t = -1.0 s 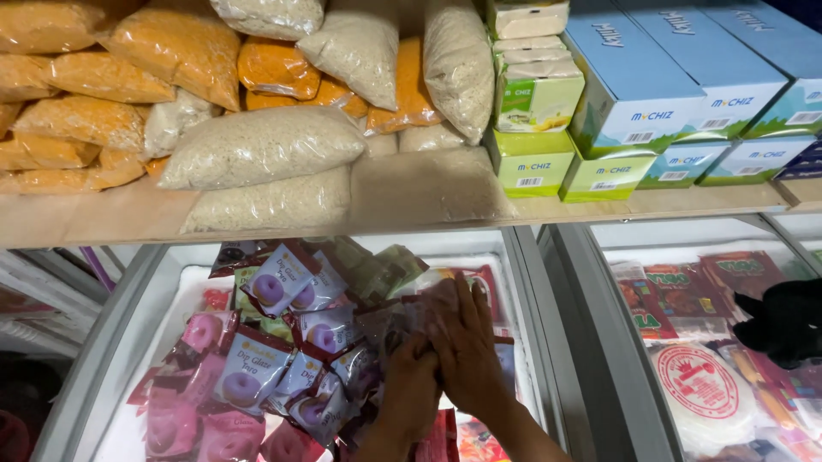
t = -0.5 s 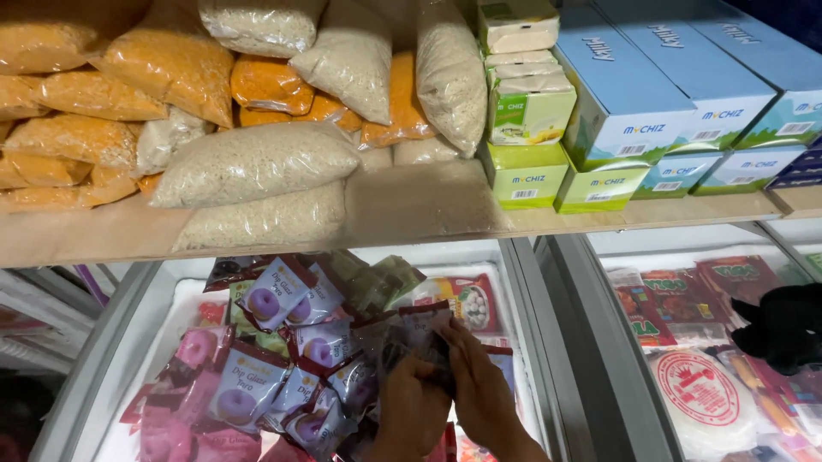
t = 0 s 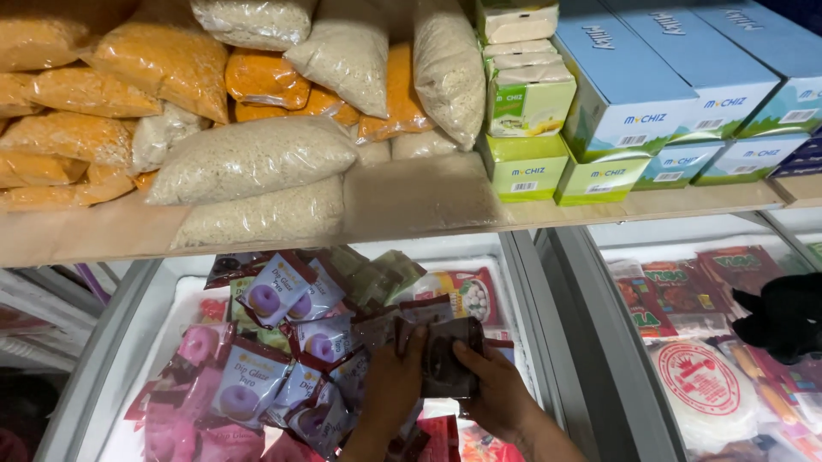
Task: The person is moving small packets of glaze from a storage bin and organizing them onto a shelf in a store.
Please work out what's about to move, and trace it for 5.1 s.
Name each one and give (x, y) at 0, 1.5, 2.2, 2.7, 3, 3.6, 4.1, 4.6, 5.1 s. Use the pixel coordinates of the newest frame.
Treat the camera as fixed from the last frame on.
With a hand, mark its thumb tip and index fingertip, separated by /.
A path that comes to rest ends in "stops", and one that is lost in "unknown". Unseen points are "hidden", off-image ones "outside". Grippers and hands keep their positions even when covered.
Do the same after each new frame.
dark chocolate glaze packet: (448, 357) (388, 347) (381, 341) (381, 341) (398, 364) (420, 397) (416, 351) (428, 173) outside
pale pink cloth: hidden (433, 404) (436, 434) (454, 423) (446, 428) (473, 378) (499, 354) (560, 296) outside
left hand: (422, 333)/(420, 354) (349, 320)/(349, 324) (332, 306)/(330, 305) (335, 305)/(343, 305) (367, 316)/(363, 305) (413, 336)/(414, 338) (399, 256)/(401, 267) (389, 133)/(410, 104) outside
right hand: (461, 346)/(445, 341) (435, 314)/(412, 335) (405, 354)/(410, 363) (417, 345)/(419, 335) (436, 320)/(416, 326) (475, 321)/(442, 340) (434, 374)/(430, 368) (479, 164)/(458, 218) outside

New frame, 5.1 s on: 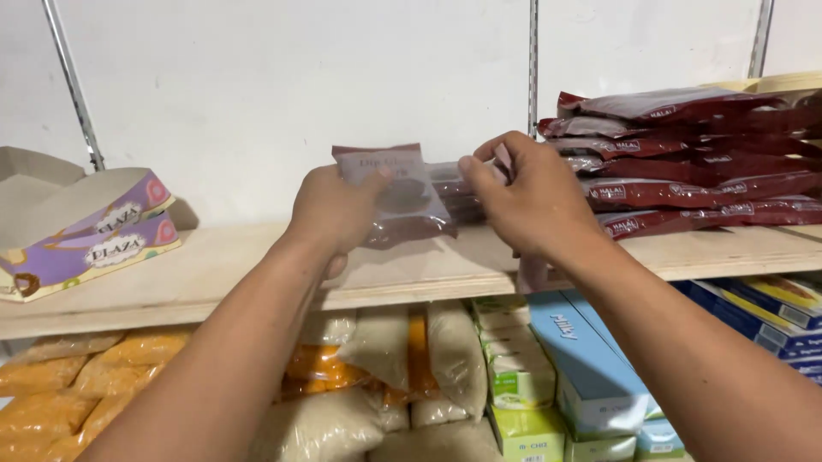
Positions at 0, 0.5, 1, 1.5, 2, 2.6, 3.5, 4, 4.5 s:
dark chocolate glaze packet: (396, 193) (373, 199) (386, 195) hidden hidden hidden hidden hidden hidden
pale pink cloth: (530, 263) (461, 189) (457, 193) (475, 144) hidden hidden hidden hidden hidden
left hand: (386, 168)/(378, 188) (402, 210)/(387, 214) (393, 208)/(400, 197) (399, 192)/(393, 174) outside outside outside outside outside
right hand: (468, 166)/(479, 178) (458, 205)/(457, 184) (454, 214)/(450, 188) (493, 168)/(461, 139) outside outside outside outside outside

